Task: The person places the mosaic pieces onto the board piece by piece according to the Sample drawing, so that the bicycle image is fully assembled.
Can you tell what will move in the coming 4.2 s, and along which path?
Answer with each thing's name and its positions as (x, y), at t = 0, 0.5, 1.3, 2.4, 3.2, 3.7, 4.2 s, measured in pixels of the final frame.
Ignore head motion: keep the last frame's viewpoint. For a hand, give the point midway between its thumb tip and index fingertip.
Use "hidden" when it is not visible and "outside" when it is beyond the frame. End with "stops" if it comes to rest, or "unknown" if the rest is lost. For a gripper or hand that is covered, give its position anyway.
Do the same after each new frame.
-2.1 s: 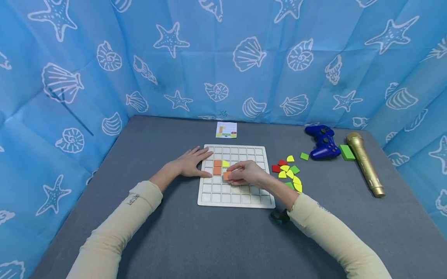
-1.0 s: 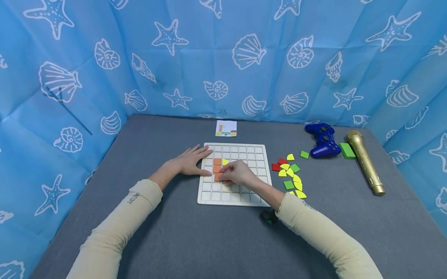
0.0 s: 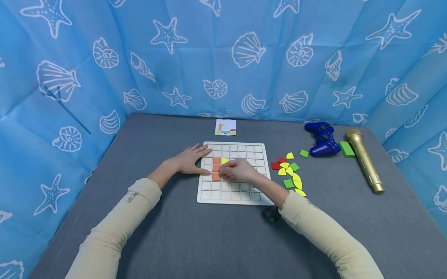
yellow quarter-circle tile: (300, 192) (300, 192) (300, 192) (300, 192) (301, 191) (297, 183) (274, 179)
right hand: (224, 170) (239, 167) (285, 169) (301, 187) (300, 191) (297, 184) (278, 178)

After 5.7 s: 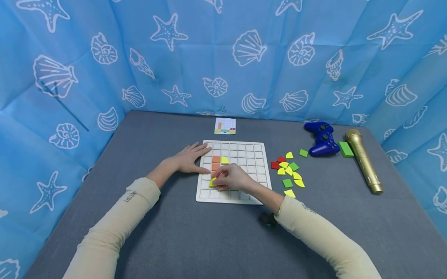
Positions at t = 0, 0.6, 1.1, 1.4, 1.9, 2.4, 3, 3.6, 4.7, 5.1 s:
right hand: (217, 182) (212, 182) (212, 176) (208, 172) (202, 171) (205, 167) (234, 155) (272, 158) (293, 184) (292, 190)

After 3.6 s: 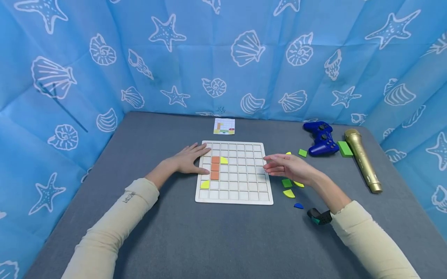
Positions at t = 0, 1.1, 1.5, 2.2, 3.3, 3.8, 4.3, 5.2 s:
yellow quarter-circle tile: (288, 193) (288, 193) (288, 192) (290, 191) (247, 187) (228, 190) (212, 191) (205, 193)
right hand: (271, 158) (293, 184) (291, 190) (293, 191) (252, 187) (233, 191) (218, 192) (211, 192)

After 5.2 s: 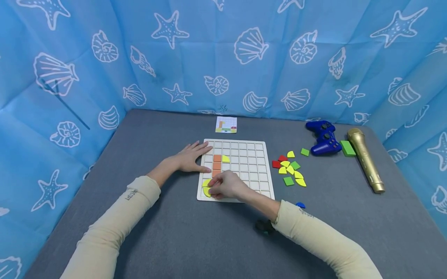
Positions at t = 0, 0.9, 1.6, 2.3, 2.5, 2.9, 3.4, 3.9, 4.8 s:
right hand: (213, 191) (215, 186) (212, 187) (216, 181) (229, 174) (256, 167) (282, 163) (305, 162) (308, 174)

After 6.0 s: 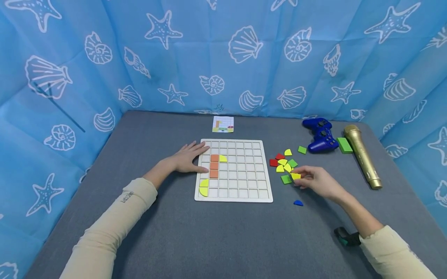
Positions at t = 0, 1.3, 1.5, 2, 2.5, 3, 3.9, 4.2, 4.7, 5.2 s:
yellow quarter-circle tile: (295, 177) (242, 173) (238, 173) (226, 176) (217, 181) (215, 182) stops
right hand: (297, 177) (244, 173) (238, 173) (229, 178) (221, 182) (218, 182) (218, 179) (227, 173) (266, 157) (301, 154)

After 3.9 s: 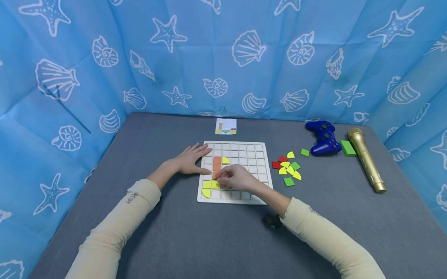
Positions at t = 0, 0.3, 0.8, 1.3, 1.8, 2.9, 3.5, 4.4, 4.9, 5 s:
yellow quarter-circle tile: (297, 175) (297, 175) (297, 175) (297, 175) (297, 175) (296, 176) (297, 176) (290, 174) (266, 178) (262, 179)
right hand: (221, 180) (230, 174) (269, 159) (304, 157) (307, 162) (298, 173) (298, 173) (293, 171) (270, 177) (265, 179)

